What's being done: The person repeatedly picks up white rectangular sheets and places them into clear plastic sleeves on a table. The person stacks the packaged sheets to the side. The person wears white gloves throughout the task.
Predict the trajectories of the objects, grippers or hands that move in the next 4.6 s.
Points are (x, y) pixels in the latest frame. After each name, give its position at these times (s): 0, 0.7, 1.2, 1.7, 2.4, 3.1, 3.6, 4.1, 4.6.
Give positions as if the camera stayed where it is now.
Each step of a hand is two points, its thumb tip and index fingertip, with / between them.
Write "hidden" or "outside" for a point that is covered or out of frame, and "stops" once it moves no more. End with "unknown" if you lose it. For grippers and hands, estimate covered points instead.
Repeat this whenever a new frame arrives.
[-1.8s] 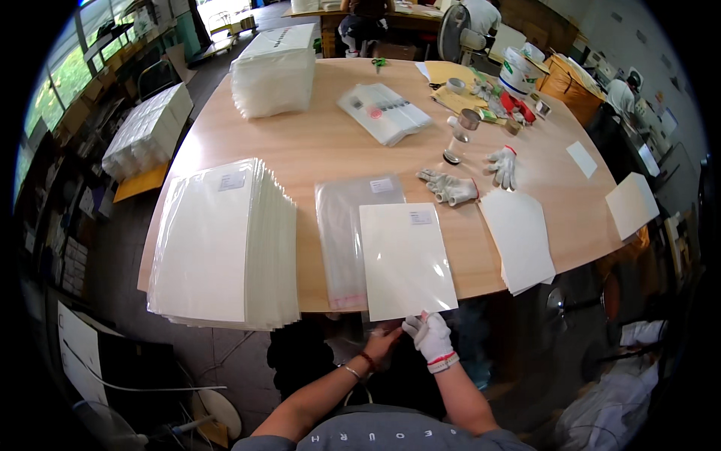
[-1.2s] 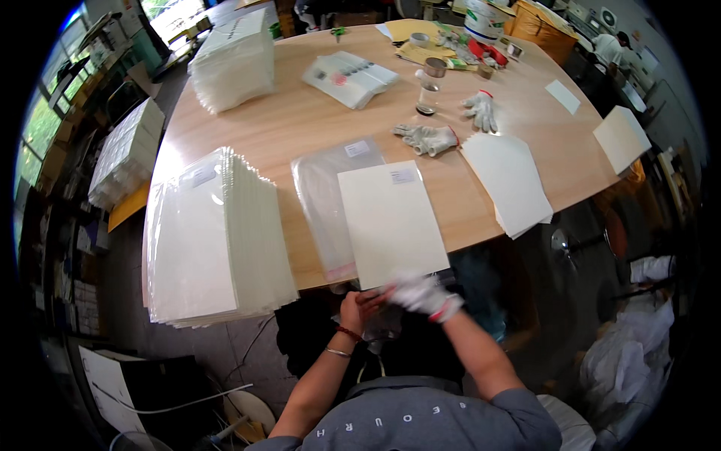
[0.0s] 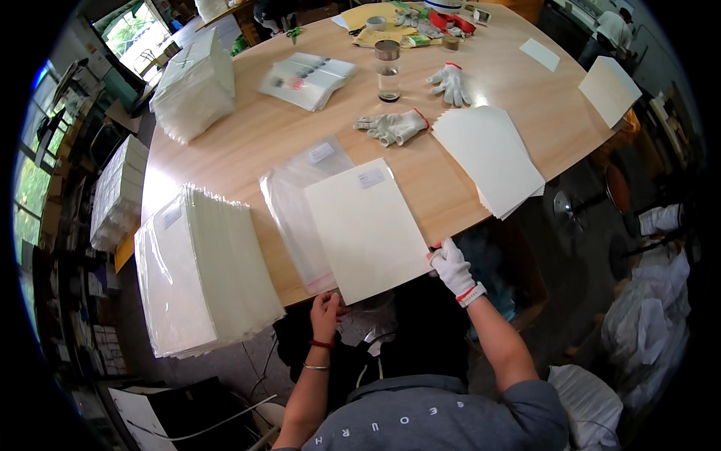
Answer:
white rectangular sheet: (365, 230) (171, 277) stops
clear plastic sleeve: (365, 230) (171, 277) stops
white rectangular sheet: (493, 158) (493, 158) (493, 158) (494, 152) (403, 277) (388, 273) (364, 221) stops
clear plastic sleeve: (302, 212) (302, 212) (302, 212) (302, 212) (316, 210) (329, 217) (360, 226) (356, 228) (363, 226)
left hand: (336, 294)/(338, 297) (148, 334)/(149, 328) (178, 377)/(170, 367) (325, 270)/(323, 257) (312, 248)/(308, 244) (396, 284)/(395, 266) (361, 294)/(366, 288) (342, 304)/(355, 303) (334, 311)/(332, 297)
right hand: (431, 255)/(434, 251) (213, 310)/(210, 302) (501, 219)/(497, 220) (535, 181)/(527, 189) (473, 283)/(462, 274) (442, 307)/(437, 309) (402, 285)/(396, 285) (395, 289)/(392, 288) (466, 266)/(465, 258)

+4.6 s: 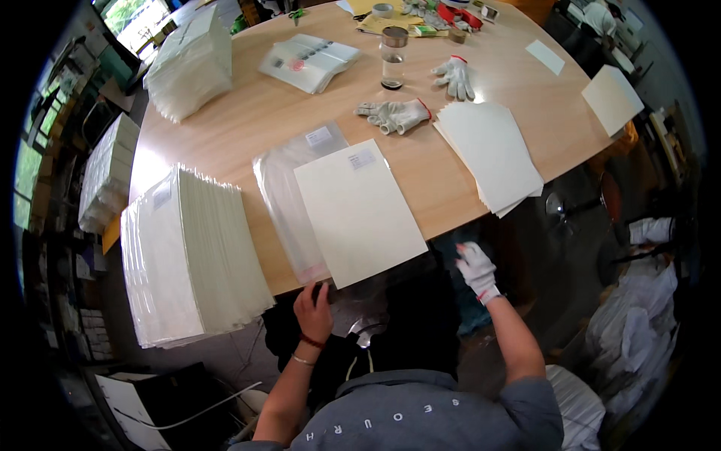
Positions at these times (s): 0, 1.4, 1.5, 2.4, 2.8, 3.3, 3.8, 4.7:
white rectangular sheet: (359, 212) (157, 260) stops
clear plastic sleeve: (359, 215) (157, 260) stops
white rectangular sheet: (495, 154) (495, 154) (495, 154) (495, 147) (418, 270) (394, 255) (372, 230) (355, 215)
clear plastic sleeve: (288, 201) (288, 201) (288, 201) (288, 201) (306, 200) (292, 204) (356, 232) (348, 220)
left hand: (325, 302)/(324, 287) (142, 323)/(135, 313) (142, 329)/(130, 321) (317, 247)/(316, 237) (310, 232)/(308, 231) (317, 244)/(318, 243) (389, 281)/(390, 272) (332, 297)/(350, 296)
right hand: (460, 261)/(460, 252) (205, 296)/(205, 295) (247, 280)/(242, 278) (532, 173)/(528, 180) (491, 267)/(482, 260) (453, 290)/(448, 282) (411, 276)/(405, 272) (470, 235)/(470, 241)

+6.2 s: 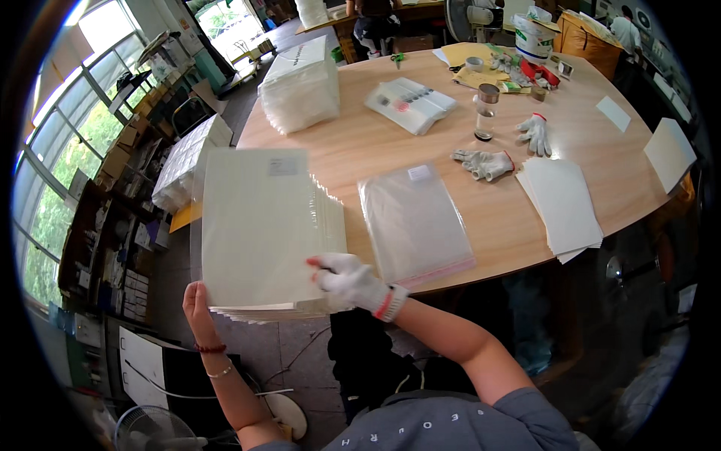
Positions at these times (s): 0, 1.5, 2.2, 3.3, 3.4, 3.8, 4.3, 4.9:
white rectangular sheet: (563, 204) (551, 221) (472, 284) (444, 243) (446, 244) (446, 246) (443, 251) (387, 252)
clear plastic sleeve: (415, 225) (415, 225) (411, 217) (444, 246) (446, 247) (446, 248) (443, 251) (387, 252)
left hand: (205, 285)/(212, 287) (402, 260)/(400, 258) (404, 260)/(407, 265) (414, 316)/(423, 316) (412, 314)/(421, 315) (400, 314)/(406, 314) (411, 310)/(404, 310) (354, 310)/(353, 307)
right hand: (320, 274)/(314, 267) (586, 256)/(582, 250) (513, 324)/(509, 322) (420, 319)/(423, 314) (417, 321)/(418, 317) (551, 322)/(553, 322) (495, 289)/(498, 291) (444, 296)/(439, 284)

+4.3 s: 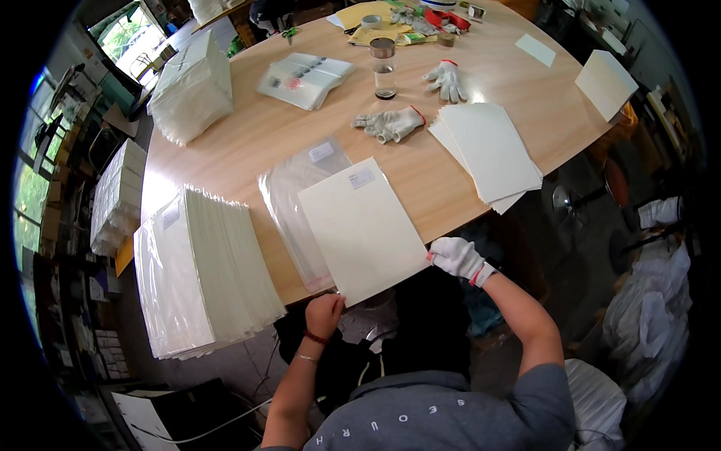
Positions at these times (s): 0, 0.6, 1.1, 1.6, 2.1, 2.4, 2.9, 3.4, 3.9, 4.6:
white rectangular sheet: (362, 231) (293, 254) (173, 274) stops
clear plastic sleeve: (362, 231) (293, 254) (173, 274) stops
white rectangular sheet: (491, 151) (491, 151) (491, 151) (491, 151) (491, 149) (501, 140) (403, 272) (401, 260) (398, 269) (355, 223)
clear plastic sleeve: (296, 212) (296, 212) (296, 212) (296, 212) (296, 212) (326, 210) (320, 206) (316, 206) (333, 218) (355, 226)
left hand: (346, 300)/(339, 302) (276, 327)/(274, 324) (155, 336)/(145, 324) (253, 353)/(251, 349) (329, 272)/(326, 261) (322, 251)/(322, 248) (315, 249)/(311, 243) (322, 261)/(327, 270) (375, 258)/(377, 253) (371, 321)/(369, 308)
right hand: (430, 258)/(435, 258) (372, 283)/(363, 271) (241, 299)/(234, 294) (512, 220)/(517, 212) (512, 180)/(508, 191) (529, 168)/(527, 171) (478, 287)/(465, 279) (460, 296)/(454, 290) (454, 311)/(447, 308) (399, 291)/(395, 290)

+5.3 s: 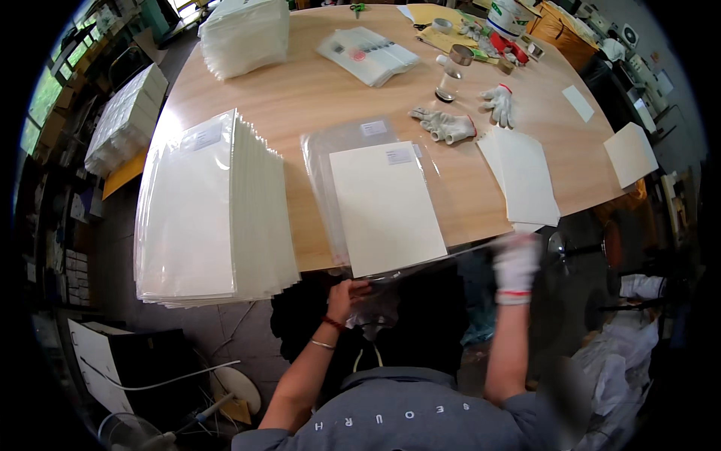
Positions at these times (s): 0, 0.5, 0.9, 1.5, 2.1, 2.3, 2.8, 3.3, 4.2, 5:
white rectangular sheet: (386, 209) (385, 207) (383, 213) (392, 210) (293, 182) (171, 183) (187, 205) stops
clear plastic sleeve: (386, 212) (384, 209) (382, 213) (392, 210) (293, 182) (171, 183) (187, 205) stops
white rectangular sheet: (525, 177) (525, 177) (525, 177) (525, 177) (525, 177) (525, 177) (525, 177) (527, 179) (437, 287) (424, 270)
clear plastic sleeve: hidden hidden hidden hidden (384, 202) (384, 202) (384, 202) (383, 183) (386, 188) (378, 207)
left hand: (347, 279)/(364, 283) (353, 285)/(356, 276) (344, 270)/(336, 273) (336, 270)/(328, 279) (240, 289)/(245, 282) (126, 271)/(132, 265) (223, 317)/(211, 304) (366, 219)/(359, 199) (366, 226)/(366, 219) (403, 277)/(409, 270)
right hand: (476, 263)/(473, 262) (454, 260)/(454, 256) (439, 250)/(448, 254) (451, 246)/(444, 237) (381, 253)/(370, 228) (245, 248)/(237, 229) (409, 234)/(404, 232) (511, 219)/(515, 220) (490, 312)/(481, 303) (461, 315)/(458, 319)

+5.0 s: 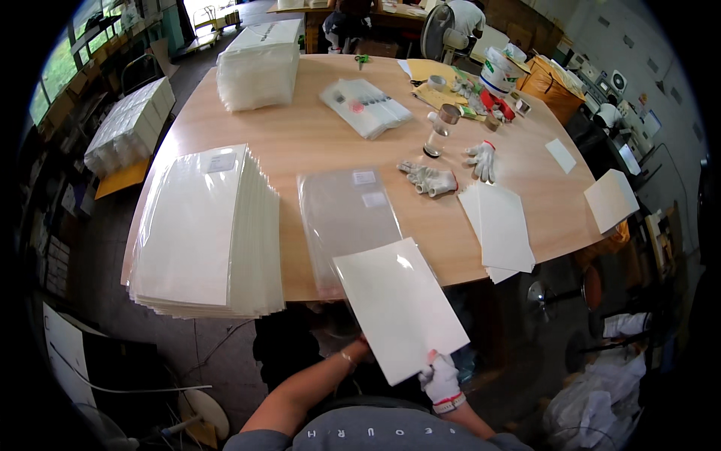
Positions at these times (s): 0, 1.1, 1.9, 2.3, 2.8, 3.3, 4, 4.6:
white rectangular sheet: (400, 308) (383, 254) (382, 259) (392, 271) (203, 200) (190, 226) stops
clear plastic sleeve: (360, 250) (381, 258) (380, 259) (391, 271) (203, 200) (190, 226) stops
left hand: (380, 316)/(387, 310) (337, 319)/(352, 324) (346, 310)/(340, 311) (356, 318)/(358, 315) (141, 281)/(146, 283) (134, 279)/(130, 263) (257, 342)/(260, 339) (325, 277)/(310, 260)
right hand: (434, 351)/(432, 355) (512, 293)/(511, 289) (431, 297)/(437, 300) (437, 310)/(438, 296) (285, 277)/(275, 259) (324, 293)/(326, 288) (331, 303)/(328, 297) (399, 324)/(399, 322)

